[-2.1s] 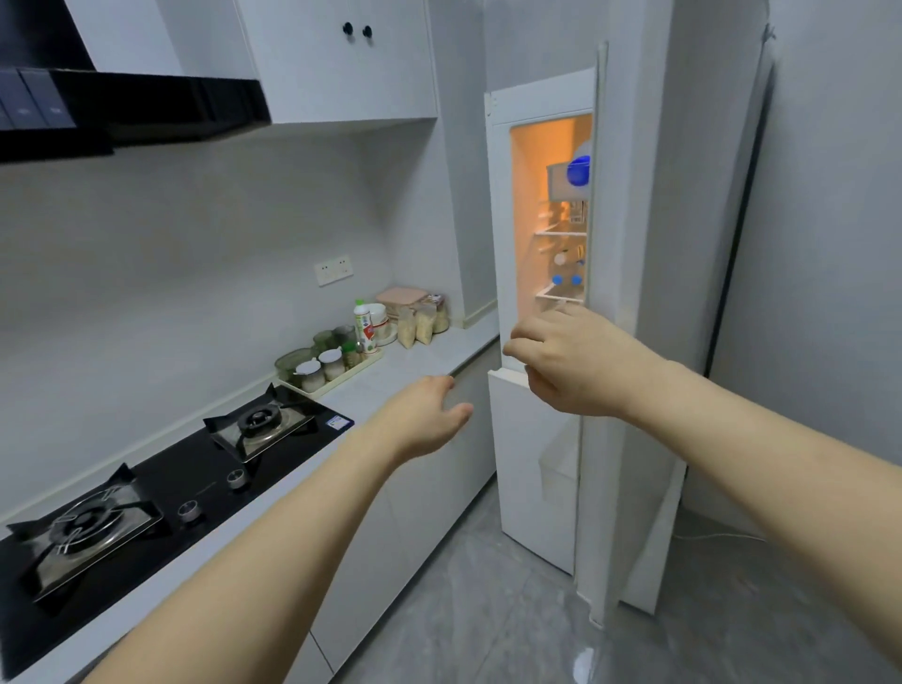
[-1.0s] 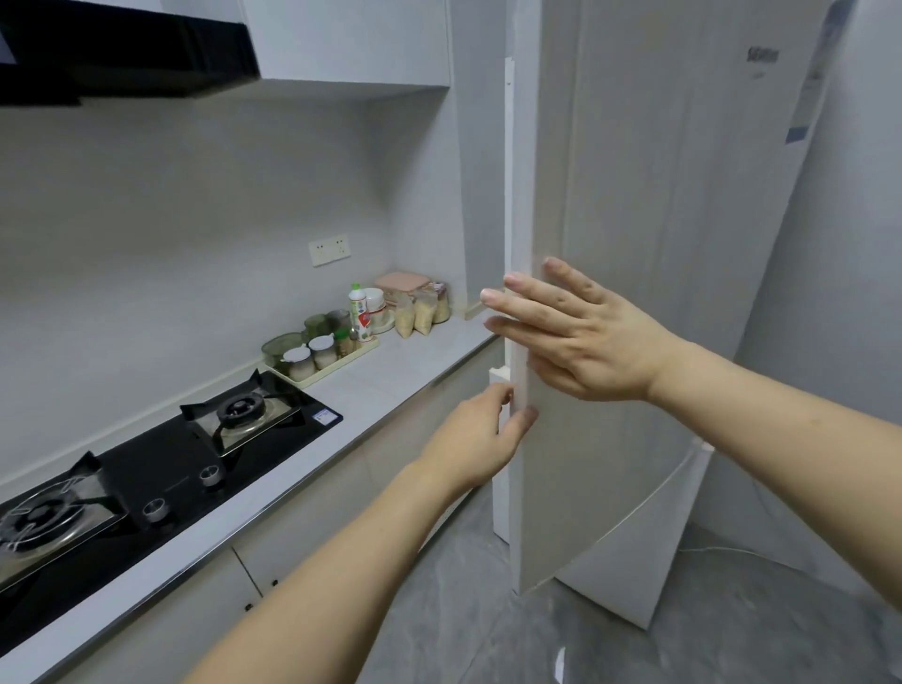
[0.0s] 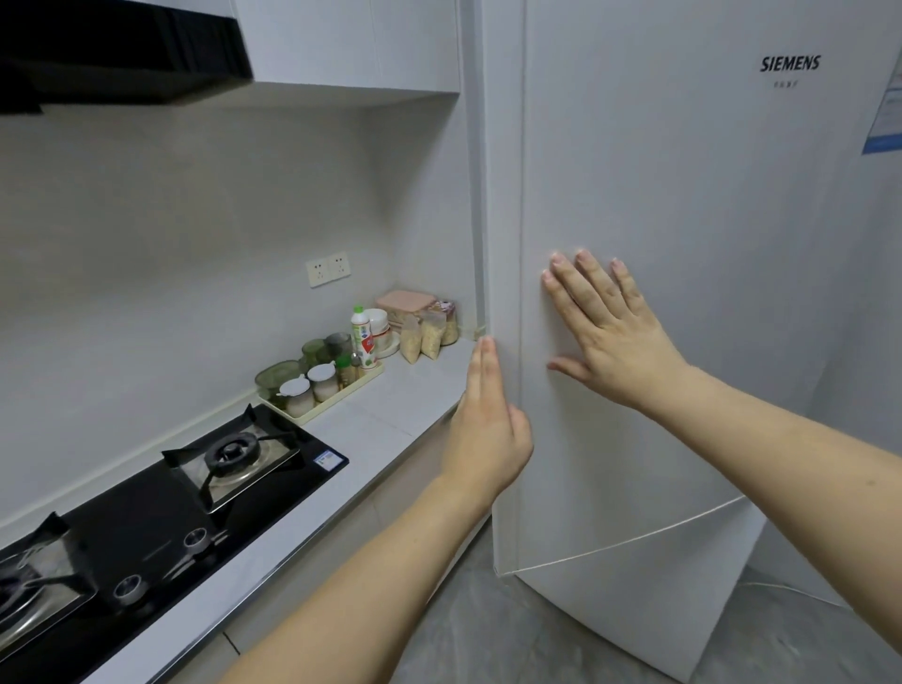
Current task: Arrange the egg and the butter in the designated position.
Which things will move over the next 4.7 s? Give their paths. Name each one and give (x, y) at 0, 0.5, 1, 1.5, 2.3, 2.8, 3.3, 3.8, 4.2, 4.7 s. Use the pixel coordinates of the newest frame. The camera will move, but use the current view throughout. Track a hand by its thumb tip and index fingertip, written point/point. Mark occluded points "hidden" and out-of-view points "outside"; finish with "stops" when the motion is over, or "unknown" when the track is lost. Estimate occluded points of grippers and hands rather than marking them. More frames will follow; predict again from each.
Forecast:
white refrigerator door: (676, 268) (648, 255) (630, 239) (625, 235) (624, 224) (632, 223) (631, 222) (631, 227) (627, 238) (627, 238)
left hand: (508, 403)/(487, 335) (507, 348)/(479, 305) (506, 319)/(473, 286) (507, 296)/(474, 271) (515, 272)/(491, 251) (527, 262)/(505, 242) (534, 257)/(511, 239) (533, 260)/(510, 242) (513, 267)/(492, 249) (423, 321)/(393, 299)
right hand: (555, 355)/(555, 267) (539, 332)/(530, 258) (534, 313)/(523, 255) (533, 295)/(523, 244) (548, 276)/(537, 230) (555, 268)/(546, 226) (556, 261)/(549, 222) (556, 260)/(549, 223) (540, 275)/(538, 236) (465, 327)/(458, 278)

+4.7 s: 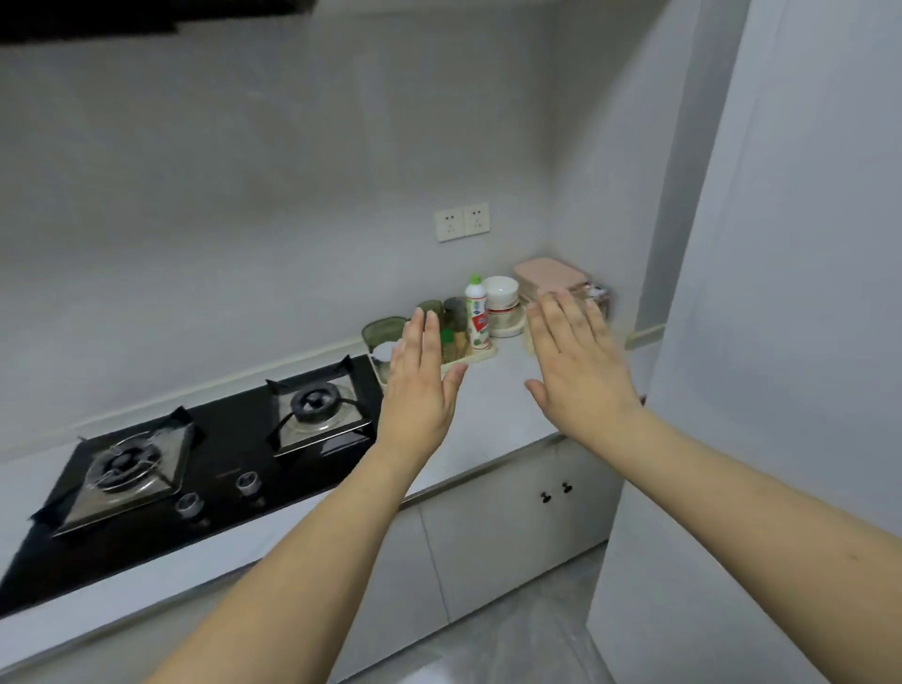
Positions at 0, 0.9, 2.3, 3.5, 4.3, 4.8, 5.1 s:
left hand: (462, 361)/(430, 314) outside outside outside outside outside outside
right hand: (533, 382)/(543, 302) outside outside outside outside outside outside

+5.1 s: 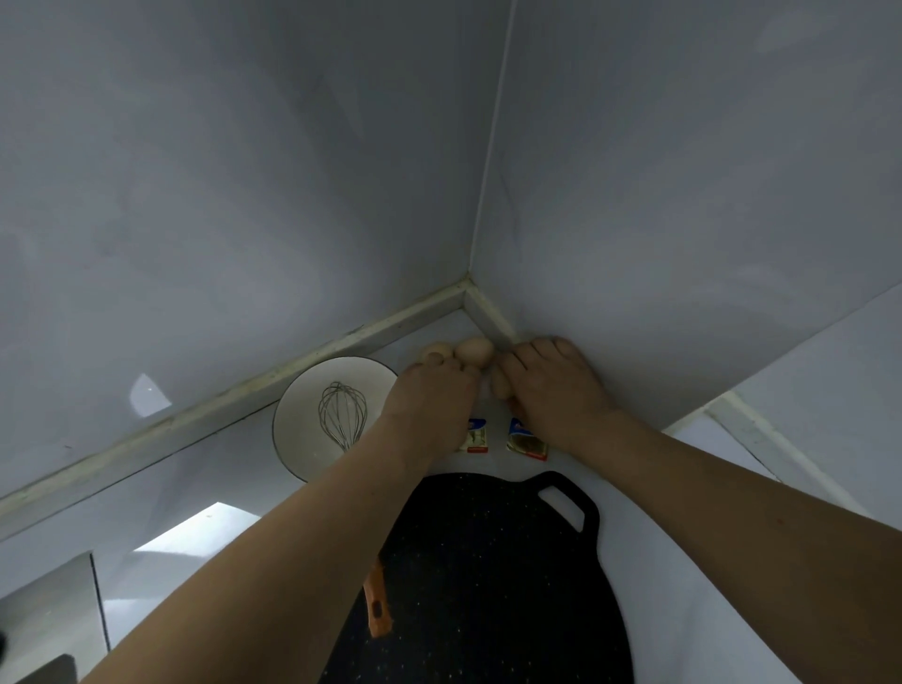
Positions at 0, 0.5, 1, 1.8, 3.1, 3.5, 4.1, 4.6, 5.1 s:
darker brown egg: hidden (479, 399) (545, 457) (824, 678) outside outside outside outside outside
light brown egg: (500, 381) (537, 419) (648, 527) outside outside outside outside outside outside
left hand: (463, 399)/(467, 373) (480, 412)/(468, 378) (563, 457)/(530, 456) outside/(818, 681) outside outside outside outside outside
right hand: (531, 413)/(519, 388) (535, 446)/(548, 427) (632, 529)/(651, 503) outside outside outside outside outside outside

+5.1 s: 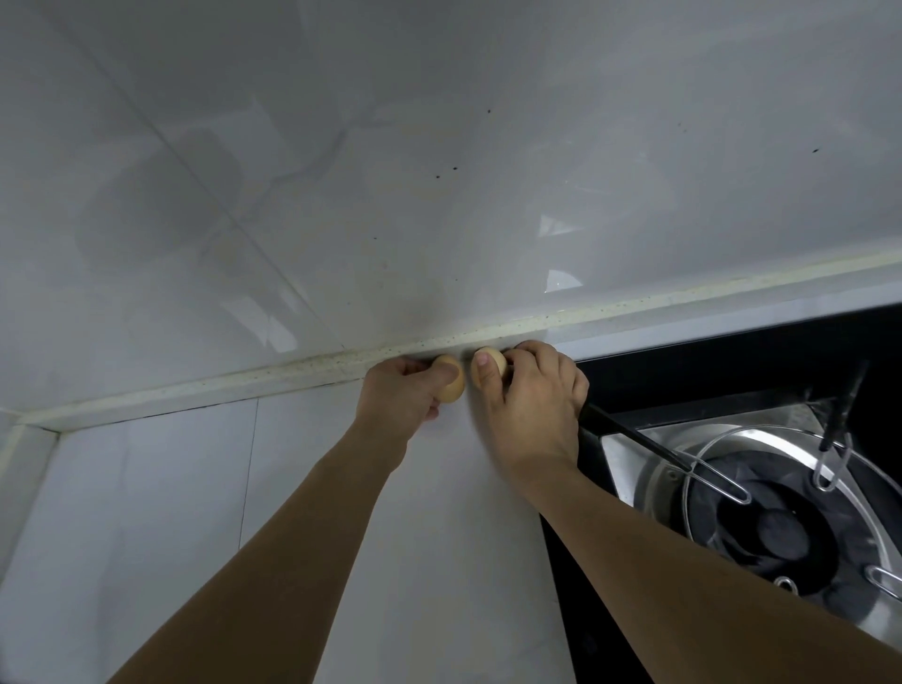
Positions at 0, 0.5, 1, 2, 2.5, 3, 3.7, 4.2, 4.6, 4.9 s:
left hand: (455, 363)/(445, 369) (458, 363)/(446, 371) (459, 362)/(450, 367) (429, 364)/(420, 377) (268, 444)/(269, 440) outside outside outside outside outside
right hand: (487, 351)/(499, 363) (485, 350)/(498, 362) (485, 351)/(497, 362) (495, 353)/(509, 352) (350, 442)/(381, 377) outside outside outside outside outside

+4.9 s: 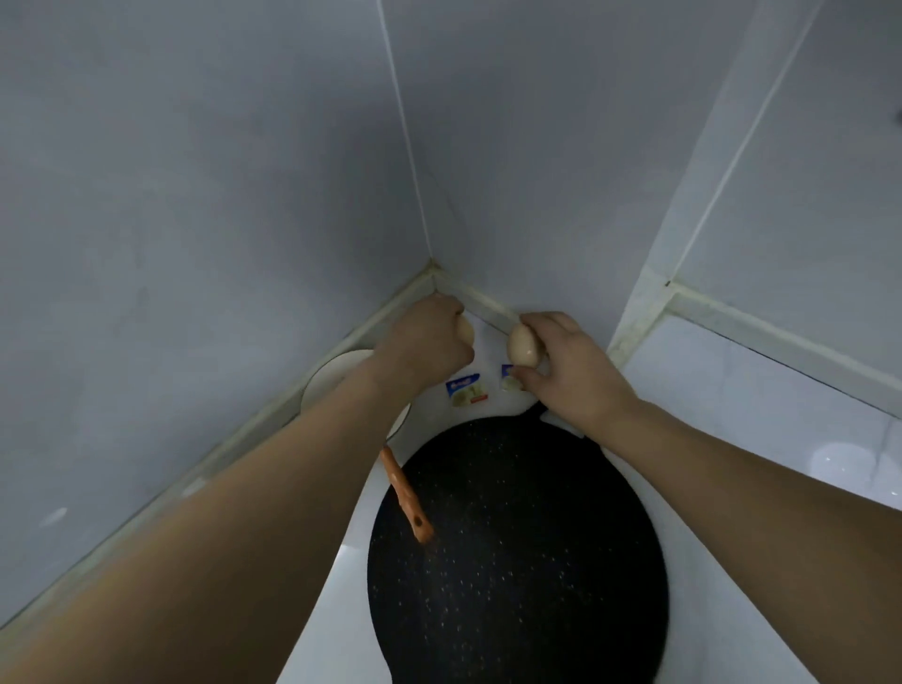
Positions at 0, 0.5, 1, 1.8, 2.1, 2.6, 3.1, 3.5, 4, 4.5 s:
light brown egg: (464, 331) (659, 417) outside outside outside outside outside outside outside outside
light brown egg: (524, 347) (776, 465) outside outside outside outside outside outside outside outside
left hand: (462, 345)/(456, 319) (687, 453)/(675, 387) outside outside outside outside outside outside outside outside
right hand: (511, 367)/(518, 314) (765, 499)/(779, 425) outside outside outside outside outside outside outside outside

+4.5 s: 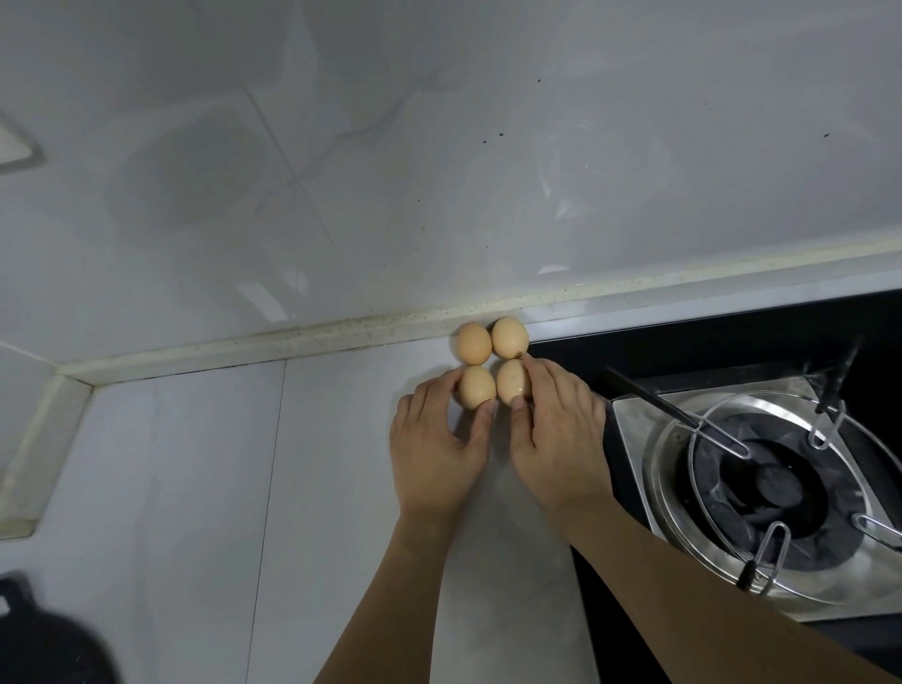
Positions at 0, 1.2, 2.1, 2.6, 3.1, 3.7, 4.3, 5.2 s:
small butter packet: outside outside outside outside outside outside outside (275, 649)
small butter packet: outside outside outside outside outside outside outside (430, 647)
left hand: (493, 400)/(464, 373) (486, 401)/(447, 370) outside outside outside outside outside outside/(229, 652)
right hand: (519, 398)/(523, 357) (527, 397)/(532, 355) outside/(138, 675) outside outside outside outside (432, 681)/(430, 612)

